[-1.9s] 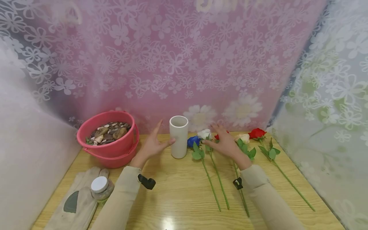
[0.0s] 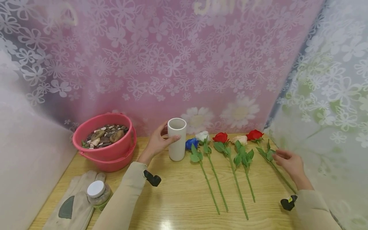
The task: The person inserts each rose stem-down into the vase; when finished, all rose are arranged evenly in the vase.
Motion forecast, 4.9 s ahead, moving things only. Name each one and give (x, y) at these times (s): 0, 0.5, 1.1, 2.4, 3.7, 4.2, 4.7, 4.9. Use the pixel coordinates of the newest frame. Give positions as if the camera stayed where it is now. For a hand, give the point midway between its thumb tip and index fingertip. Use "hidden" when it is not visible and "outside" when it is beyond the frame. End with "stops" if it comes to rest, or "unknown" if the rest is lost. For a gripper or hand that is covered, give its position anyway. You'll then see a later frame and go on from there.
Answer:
red rose: (270, 161) (270, 161) (270, 161) (266, 144) (247, 114) (240, 107) (231, 98) (228, 94)
right hand: (277, 152) (276, 157) (274, 161) (268, 143) (245, 117) (239, 105) (230, 96) (226, 94)

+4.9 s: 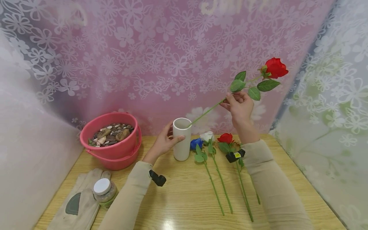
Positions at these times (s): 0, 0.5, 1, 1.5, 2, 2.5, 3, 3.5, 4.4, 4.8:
red rose: (234, 94) (221, 94) (207, 97) (198, 99) (191, 104) (186, 107) (183, 111) (182, 114) (186, 112) (186, 112)
right hand: (232, 94) (218, 96) (206, 100) (196, 104) (190, 108) (187, 113) (186, 116) (186, 119) (209, 116) (230, 120)

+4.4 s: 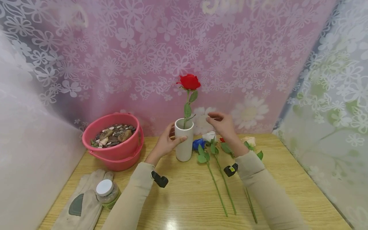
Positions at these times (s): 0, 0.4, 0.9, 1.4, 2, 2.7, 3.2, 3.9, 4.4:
peach rose: (254, 151) (254, 151) (254, 151) (254, 151) (254, 151) (253, 166) (256, 160) (244, 133) (235, 118)
right hand: (211, 116) (232, 120) (249, 132) (256, 148) (258, 158) (259, 164) (263, 157) (254, 132) (243, 118)

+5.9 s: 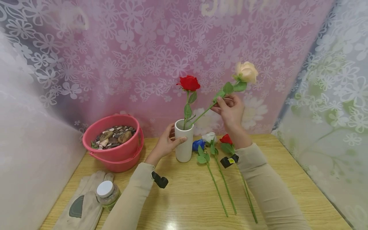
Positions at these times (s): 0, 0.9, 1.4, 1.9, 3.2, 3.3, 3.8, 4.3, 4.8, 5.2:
peach rose: (221, 98) (203, 105) (194, 108) (191, 113) (190, 118) (189, 119) stops
right hand: (222, 97) (204, 107) (197, 110) (195, 115) (196, 118) (196, 121) (196, 122) (221, 125) (240, 140) (242, 151)

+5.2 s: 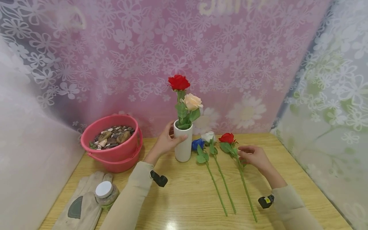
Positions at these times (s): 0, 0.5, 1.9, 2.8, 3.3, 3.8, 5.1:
red rose: (240, 167) (240, 167) (243, 151) (245, 114) (244, 105) (234, 100) (184, 113)
right hand: (241, 150) (244, 159) (246, 143) (250, 111) (252, 100) (239, 96) (190, 107)

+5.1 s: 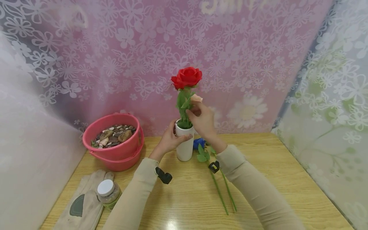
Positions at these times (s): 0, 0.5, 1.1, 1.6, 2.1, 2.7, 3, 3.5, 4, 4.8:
red rose: (185, 112) (183, 113) (181, 116) (177, 114) (179, 116) (175, 120) stops
right hand: (191, 107) (188, 111) (185, 117) (182, 112) (184, 115) (192, 117) (208, 119) (225, 130) (227, 149) (224, 162)

